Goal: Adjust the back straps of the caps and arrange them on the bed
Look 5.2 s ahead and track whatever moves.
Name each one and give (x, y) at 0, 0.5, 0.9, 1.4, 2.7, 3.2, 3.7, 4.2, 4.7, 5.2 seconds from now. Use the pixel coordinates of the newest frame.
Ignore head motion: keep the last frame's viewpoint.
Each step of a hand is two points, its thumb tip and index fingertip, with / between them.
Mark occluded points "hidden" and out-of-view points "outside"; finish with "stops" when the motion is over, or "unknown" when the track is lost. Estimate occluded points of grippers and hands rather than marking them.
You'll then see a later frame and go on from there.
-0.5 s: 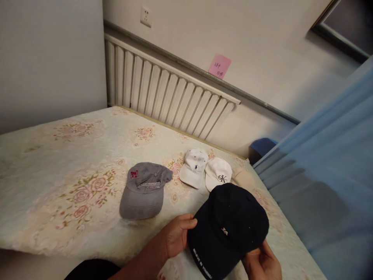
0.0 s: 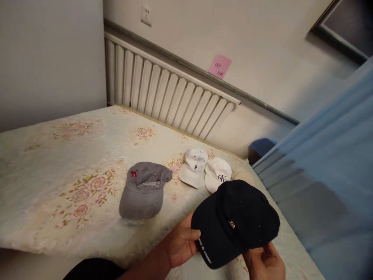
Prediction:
dark navy baseball cap: (236, 222) (235, 220) (230, 218) (228, 228) (236, 232) (225, 227) (221, 218) (217, 207) (205, 225) (200, 230)
left hand: (202, 235)/(208, 209) (195, 220)/(203, 206) (188, 204)/(194, 195) (187, 204)/(191, 197) (186, 202)/(192, 192) (187, 204)/(190, 198) (189, 205)/(192, 196) (195, 219)/(201, 204) (188, 203)/(200, 203) (191, 207)/(204, 213)
right hand: (251, 236)/(258, 226) (257, 238)/(263, 225) (264, 232)/(257, 221) (252, 252)/(260, 224) unknown

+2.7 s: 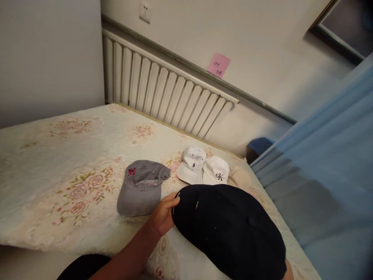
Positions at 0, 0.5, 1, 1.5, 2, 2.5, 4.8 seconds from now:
dark navy baseball cap: (231, 229) (220, 224) (218, 215) (214, 205) (202, 222) (196, 227) (200, 235)
left hand: (182, 199)/(189, 189) (184, 201)/(187, 196) (186, 203)/(189, 194) (192, 216)/(198, 201) (185, 200)/(197, 200) (187, 205)/(201, 210) (185, 215)/(193, 213)

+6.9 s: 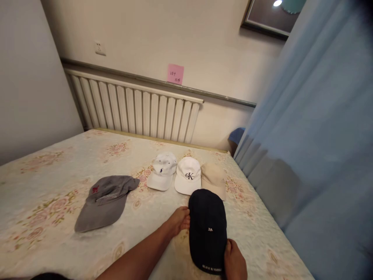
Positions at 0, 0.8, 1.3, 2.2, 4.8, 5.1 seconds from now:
dark navy baseball cap: (207, 229) (183, 271) stops
gray baseball cap: (105, 201) (105, 201) (105, 201) (105, 201) (176, 256) (173, 255)
left hand: (192, 210)/(192, 210) (152, 237)/(154, 235) (138, 246)/(141, 242) (100, 227)/(99, 228) outside/(137, 279) outside/(134, 256)
right hand: (229, 241)/(224, 242) (231, 256)/(230, 251) (230, 267)/(231, 261) (173, 253)/(174, 250) unknown

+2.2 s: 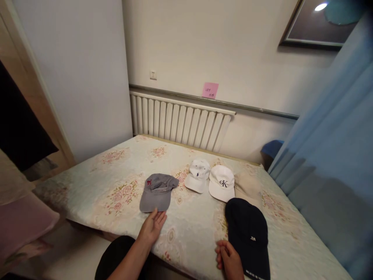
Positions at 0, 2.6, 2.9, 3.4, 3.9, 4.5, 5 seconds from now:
gray baseball cap: (157, 192) (223, 248) (220, 245) (215, 240) (208, 227) (206, 220) (207, 223)
left hand: (159, 209)/(158, 210) (187, 253)/(195, 253) (201, 270)/(194, 234) (194, 251)/(196, 217) (187, 222)/(191, 214) (185, 220)/(188, 213) (187, 230)/(189, 209)

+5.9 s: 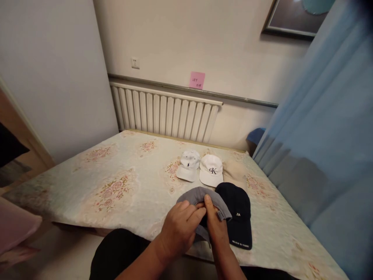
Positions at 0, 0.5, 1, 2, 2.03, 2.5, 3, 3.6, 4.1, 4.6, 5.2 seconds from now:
gray baseball cap: (202, 207) (202, 209) (200, 210) (200, 215) (201, 215) (198, 229) (197, 229) (197, 236) stops
left hand: (194, 221)/(207, 210) (201, 223)/(210, 225) (199, 233)/(214, 235) (191, 199)/(190, 208) (191, 197)/(189, 207) (188, 193)/(191, 201) (188, 198)/(190, 199) (193, 209)/(194, 212) (193, 216)/(197, 218) (195, 212)/(197, 218) (196, 216)/(196, 223)
right hand: (205, 195)/(196, 202) (209, 198)/(207, 206) (226, 199)/(224, 200) (225, 199)/(224, 198) (225, 199)/(224, 197) (227, 191)/(226, 193) (215, 192)/(216, 193) (207, 208)/(207, 205) (207, 210)/(207, 207) (205, 210)/(205, 208) (204, 212)/(204, 209)

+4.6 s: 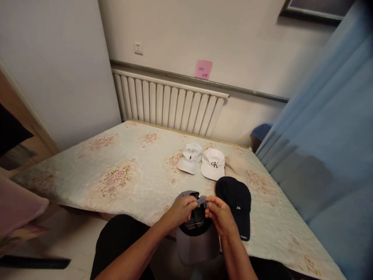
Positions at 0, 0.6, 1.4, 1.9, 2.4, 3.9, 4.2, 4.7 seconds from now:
left hand: (197, 203)/(198, 208) (197, 207)/(196, 213) (199, 209)/(198, 215) (197, 211)/(197, 210) (196, 213)/(200, 207) (186, 214)/(193, 211) (185, 217)/(191, 214) (186, 219)/(192, 215)
right hand: (206, 202)/(207, 200) (205, 203)/(205, 201) (201, 206)/(202, 204) (200, 206)/(202, 206) (199, 210)/(201, 206) (208, 206)/(212, 207) stops

